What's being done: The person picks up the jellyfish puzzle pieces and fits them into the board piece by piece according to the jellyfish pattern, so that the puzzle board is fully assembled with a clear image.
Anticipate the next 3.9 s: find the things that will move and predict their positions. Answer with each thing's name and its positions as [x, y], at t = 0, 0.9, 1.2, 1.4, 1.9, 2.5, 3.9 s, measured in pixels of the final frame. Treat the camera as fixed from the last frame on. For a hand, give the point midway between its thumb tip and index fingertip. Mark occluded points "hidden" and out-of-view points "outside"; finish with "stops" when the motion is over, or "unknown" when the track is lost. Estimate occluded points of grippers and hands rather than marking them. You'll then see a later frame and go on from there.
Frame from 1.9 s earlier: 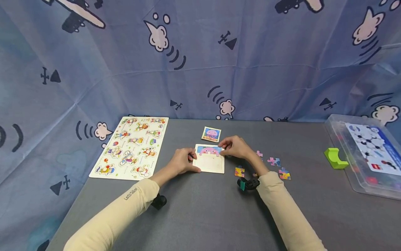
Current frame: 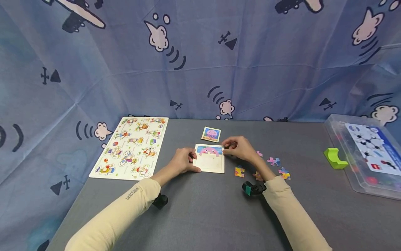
right hand: [230, 148] [248, 151] [248, 151] [248, 151] [247, 154] [245, 151] [247, 150]

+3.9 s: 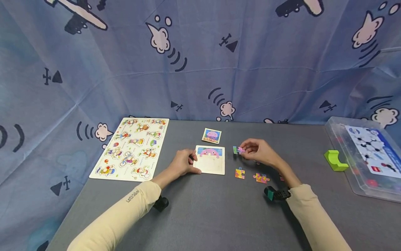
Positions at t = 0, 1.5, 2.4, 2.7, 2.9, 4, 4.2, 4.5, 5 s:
green and pink puzzle piece: [238, 150] [216, 157] [205, 158] [201, 157] stops
right hand: [247, 152] [225, 159] [215, 158] [211, 158] stops

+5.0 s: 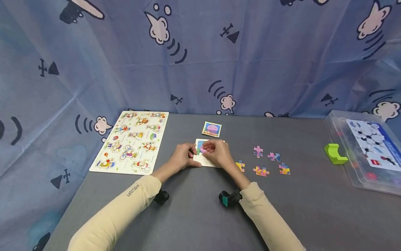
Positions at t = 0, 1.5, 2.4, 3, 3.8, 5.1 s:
pink puzzle piece: [258, 151] [258, 151] [258, 151] [258, 151] [257, 146] [230, 151]
right hand: [210, 150] [242, 144] [269, 149] [267, 152] [267, 147] [241, 151]

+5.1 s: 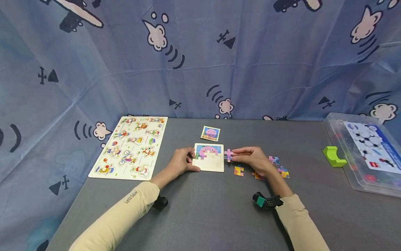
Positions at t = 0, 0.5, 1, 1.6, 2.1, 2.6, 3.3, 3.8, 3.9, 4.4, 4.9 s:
pink puzzle piece: [229, 154] [218, 155] [211, 155] [208, 155] stops
right hand: [239, 155] [230, 155] [222, 154] [218, 155] stops

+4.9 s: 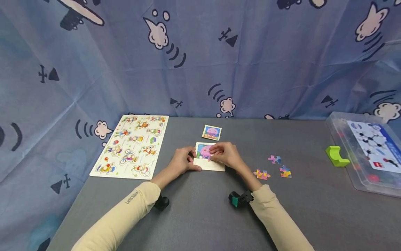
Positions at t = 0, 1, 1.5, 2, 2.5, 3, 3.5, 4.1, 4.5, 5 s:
pink and blue edge puzzle piece: [274, 160] [274, 160] [274, 160] [275, 160] [275, 158] [269, 154] [260, 152] [243, 150] [232, 149] [223, 151]
right hand: [217, 153] [265, 145] [285, 149] [286, 159] [285, 159] [279, 155] [269, 153] [252, 151] [242, 149] [234, 151]

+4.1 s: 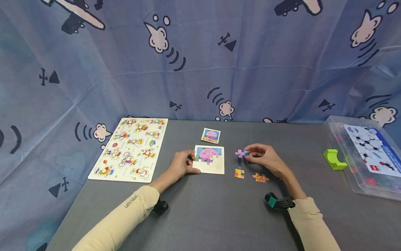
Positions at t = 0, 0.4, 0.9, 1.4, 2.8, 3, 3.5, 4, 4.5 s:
pink and blue edge puzzle piece: [242, 153] [231, 151] [222, 153] [218, 156] stops
right hand: [251, 154] [241, 152] [233, 154] [228, 156] [226, 159] stops

